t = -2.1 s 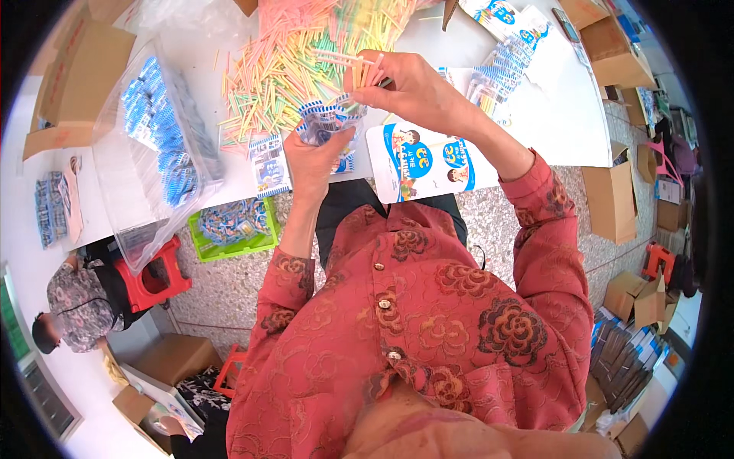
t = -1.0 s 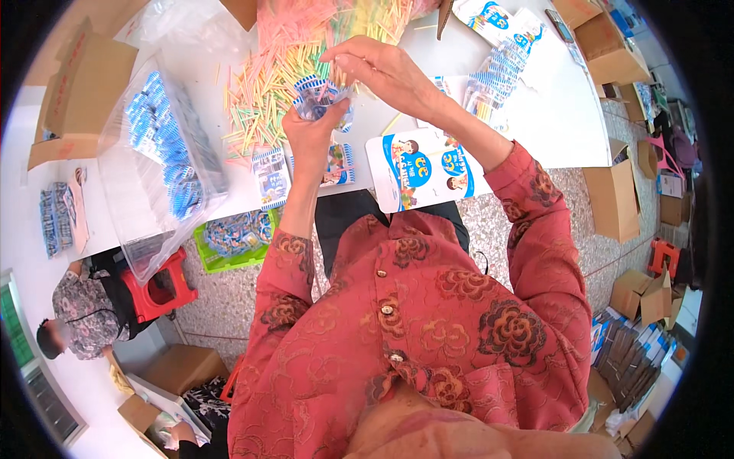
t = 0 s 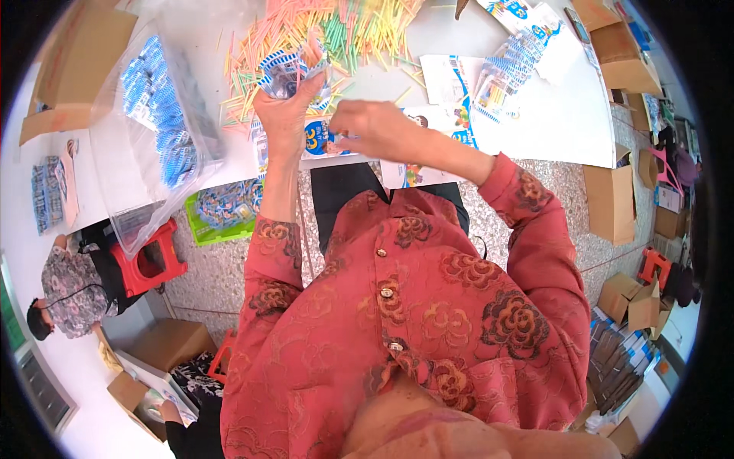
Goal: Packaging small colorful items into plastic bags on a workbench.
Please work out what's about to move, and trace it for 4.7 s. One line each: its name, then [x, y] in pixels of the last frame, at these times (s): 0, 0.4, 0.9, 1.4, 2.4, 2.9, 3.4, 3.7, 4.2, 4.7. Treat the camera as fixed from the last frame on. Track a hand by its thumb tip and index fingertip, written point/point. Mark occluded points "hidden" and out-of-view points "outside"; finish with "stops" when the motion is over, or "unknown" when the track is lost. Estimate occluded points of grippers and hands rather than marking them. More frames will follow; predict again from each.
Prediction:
stack of blue-striped plastic bags: [282, 75] [288, 83] [304, 81] [301, 86] [297, 87] [318, 87] [347, 96] [360, 103] [343, 116] [333, 131]
clear blue-striped plastic bag: [310, 76] [316, 80] [333, 82] [334, 85] [409, 53] [469, 77] [493, 87] stops
clear blue-striped plastic bag: hidden hidden hidden hidden hidden hidden hidden [377, 107] [360, 117] [351, 132]
bunch of colorful candy sticks: [312, 55] [317, 65] [337, 64] [335, 68] [411, 63] [464, 86] [488, 92] stops
left hand: [320, 75]/[306, 65] [323, 83]/[311, 73] [336, 86]/[329, 78] [339, 91]/[330, 78] [330, 87]/[322, 83] [344, 90]/[342, 85] [370, 104]/[363, 91] [382, 113]/[374, 99] [365, 126]/[362, 112] [358, 139]/[351, 123]
right hand: [342, 138]/[339, 125] [344, 130]/[347, 124] [349, 39]/[343, 27] [349, 60]/[338, 47] [431, 45]/[431, 37] [491, 69]/[488, 63] [503, 75]/[511, 63] [394, 101]/[400, 89] [380, 108]/[377, 97] [378, 130]/[371, 111]

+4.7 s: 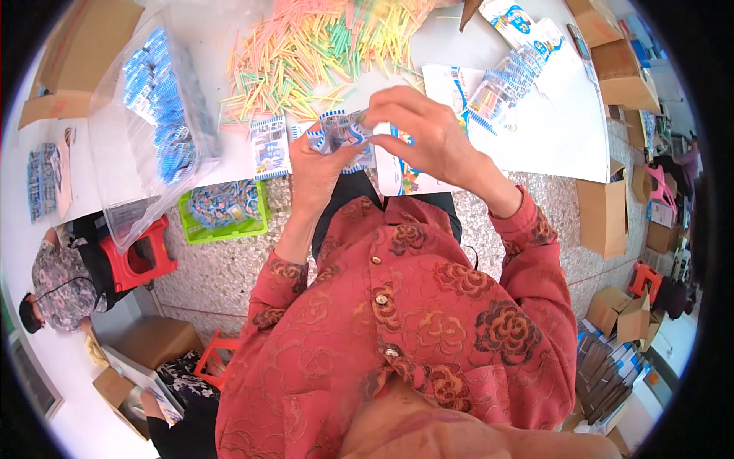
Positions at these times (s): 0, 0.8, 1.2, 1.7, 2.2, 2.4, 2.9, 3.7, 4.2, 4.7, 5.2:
stack of blue-striped plastic bags: [333, 134] [260, 162] [262, 163] [266, 161] [264, 161] [266, 159] [270, 155] [269, 155] [272, 153] [276, 150] [300, 146]
clear blue-striped plastic bag: [351, 137] [275, 169] [278, 168] [282, 166] [280, 167] [282, 165] [286, 162] [285, 162] [290, 160] [294, 158] [318, 153]
bunch of colorful candy sticks: hidden hidden hidden hidden hidden hidden [337, 89] hidden hidden [336, 80] [395, 62]
left hand: [357, 144]/[351, 127] [276, 163]/[260, 149] [276, 163]/[261, 148] [281, 162]/[269, 147] [277, 163]/[263, 149] [280, 159]/[266, 145] [284, 157]/[269, 144] [282, 158]/[268, 145] [287, 156]/[272, 141] [292, 154]/[277, 139] [319, 151]/[304, 131]
right hand: [379, 136]/[373, 116] [348, 104]/[329, 93] [329, 111]/[327, 113] [349, 92]/[340, 83] [307, 118]/[307, 116] [321, 109]/[327, 107] [336, 103]/[330, 91] [325, 114]/[318, 111] [332, 115]/[318, 103] [344, 83]/[338, 79] [383, 72]/[389, 71]

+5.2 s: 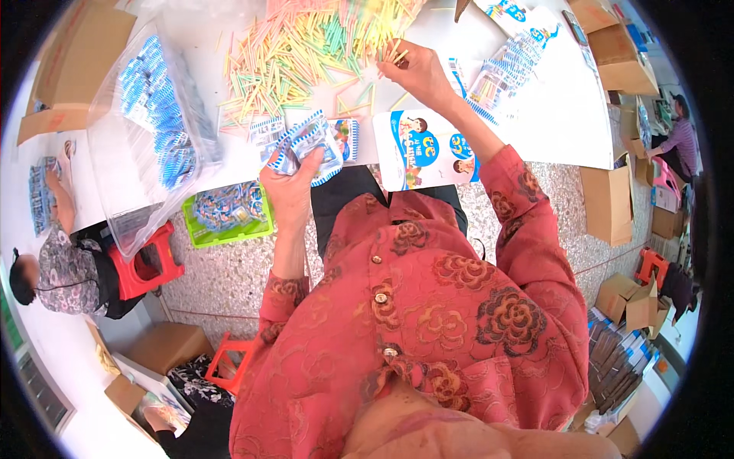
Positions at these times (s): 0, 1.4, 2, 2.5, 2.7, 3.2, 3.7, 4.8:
stack of blue-striped plastic bags: [302, 145] [347, 100] [347, 92] [349, 95] [354, 97] [352, 98] [340, 96] [292, 108]
clear blue-striped plastic bag: [320, 151] [365, 100] [366, 90] [369, 92] [376, 97] [375, 97] [366, 95] [316, 103]
bunch of colorful candy sticks: [393, 56] [394, 62] [382, 61] [382, 72] [387, 78] [384, 80] [374, 99] [324, 110]
left hand: [320, 149]/[305, 129] [369, 107]/[362, 98] [370, 99]/[363, 89] [374, 103]/[366, 86] [378, 106]/[371, 87] [378, 108]/[370, 89] [365, 104]/[358, 84] [312, 110]/[300, 95]
right hand: [381, 67]/[388, 65] [378, 75]/[378, 75] [369, 47]/[354, 50] [370, 49]/[350, 43] [365, 55]/[350, 47] [381, 48]/[346, 28] [375, 59]/[358, 47] [346, 88]/[344, 86]

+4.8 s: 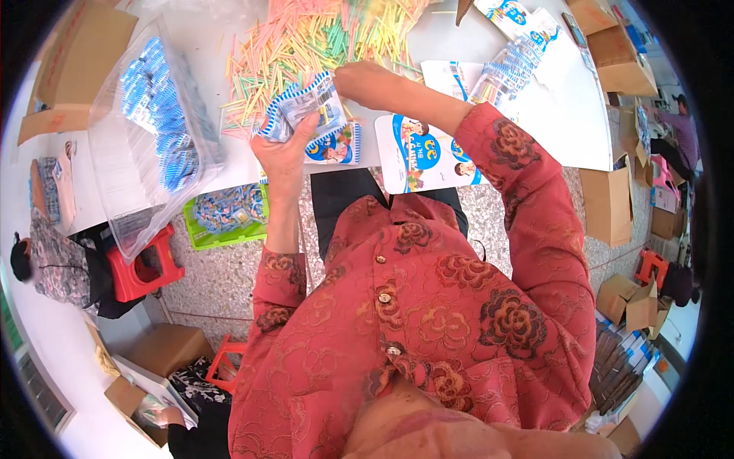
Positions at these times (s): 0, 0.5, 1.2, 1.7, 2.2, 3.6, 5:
stack of blue-striped plastic bags: [294, 112] [314, 115] [334, 112] [331, 112] [330, 107] [324, 110] [370, 127]
clear blue-striped plastic bag: [318, 107] [336, 107] [358, 110] [355, 111] [360, 110] [457, 75] [491, 98]
bunch of colorful candy sticks: [326, 114] [343, 114] [364, 118] [363, 119] [367, 115] [445, 81] [486, 102]
left hand: [313, 114]/[302, 99] [332, 119]/[321, 101] [354, 119]/[347, 107] [352, 118]/[344, 102] [356, 112]/[347, 94] [322, 104]/[324, 94] [380, 138]/[376, 126]
right hand: [346, 91]/[345, 89] [362, 69]/[361, 65] [370, 78]/[363, 71] [372, 87]/[363, 80] [358, 71]/[338, 45] [468, 70]/[463, 65] [398, 115]/[401, 107]

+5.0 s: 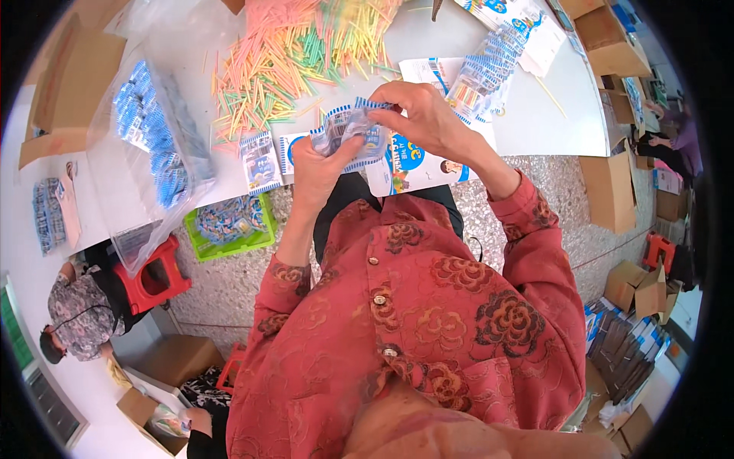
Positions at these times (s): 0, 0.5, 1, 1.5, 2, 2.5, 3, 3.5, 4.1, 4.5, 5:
stack of blue-striped plastic bags: [347, 132] [333, 134] [344, 144] [340, 144] [333, 149] [340, 153] [349, 160] [345, 163] [332, 153] [291, 146] [263, 170]
left hand: [359, 142]/[355, 130] [352, 144]/[344, 129] [357, 153]/[350, 137] [354, 148]/[349, 132] [355, 154]/[350, 139] [365, 161]/[357, 142] [369, 173]/[362, 155] [363, 176]/[355, 153] [348, 158]/[343, 150] [310, 154]/[302, 146] [277, 168]/[268, 161]
right hand: [374, 117]/[377, 109] [374, 127]/[366, 101] [369, 118]/[362, 92] [362, 133]/[362, 120] [371, 144]/[360, 129] [375, 140]/[368, 133] [384, 164]/[378, 157] [378, 158]/[367, 148] [358, 153]/[351, 145] [307, 128]/[296, 116] [293, 82]/[295, 74]

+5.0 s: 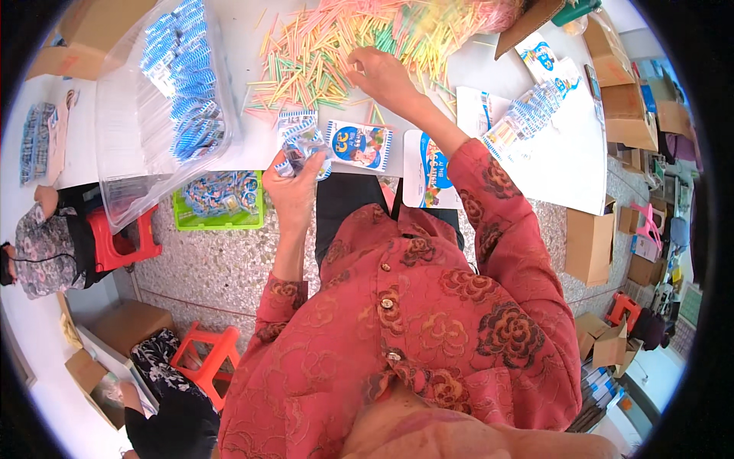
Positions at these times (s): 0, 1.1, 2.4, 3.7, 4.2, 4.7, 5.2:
stack of blue-striped plastic bags: [303, 150] [304, 154] [347, 140] [373, 137] [350, 128] [320, 132] [321, 136]
bunch of colorful candy sticks: hidden hidden [412, 85] [399, 118] [358, 111] [326, 115] [328, 118]
left hand: [319, 152]/[310, 143] [319, 158]/[311, 149] [363, 149]/[355, 136] [385, 146]/[380, 141] [361, 135]/[354, 128] [335, 138]/[326, 126] [338, 139]/[330, 127]
right hand: [350, 71]/[353, 64] [337, 88]/[329, 86] [402, 94]/[399, 89] [405, 125]/[396, 110] [409, 90]/[396, 66] [367, 105]/[359, 88] [377, 117]/[365, 113]

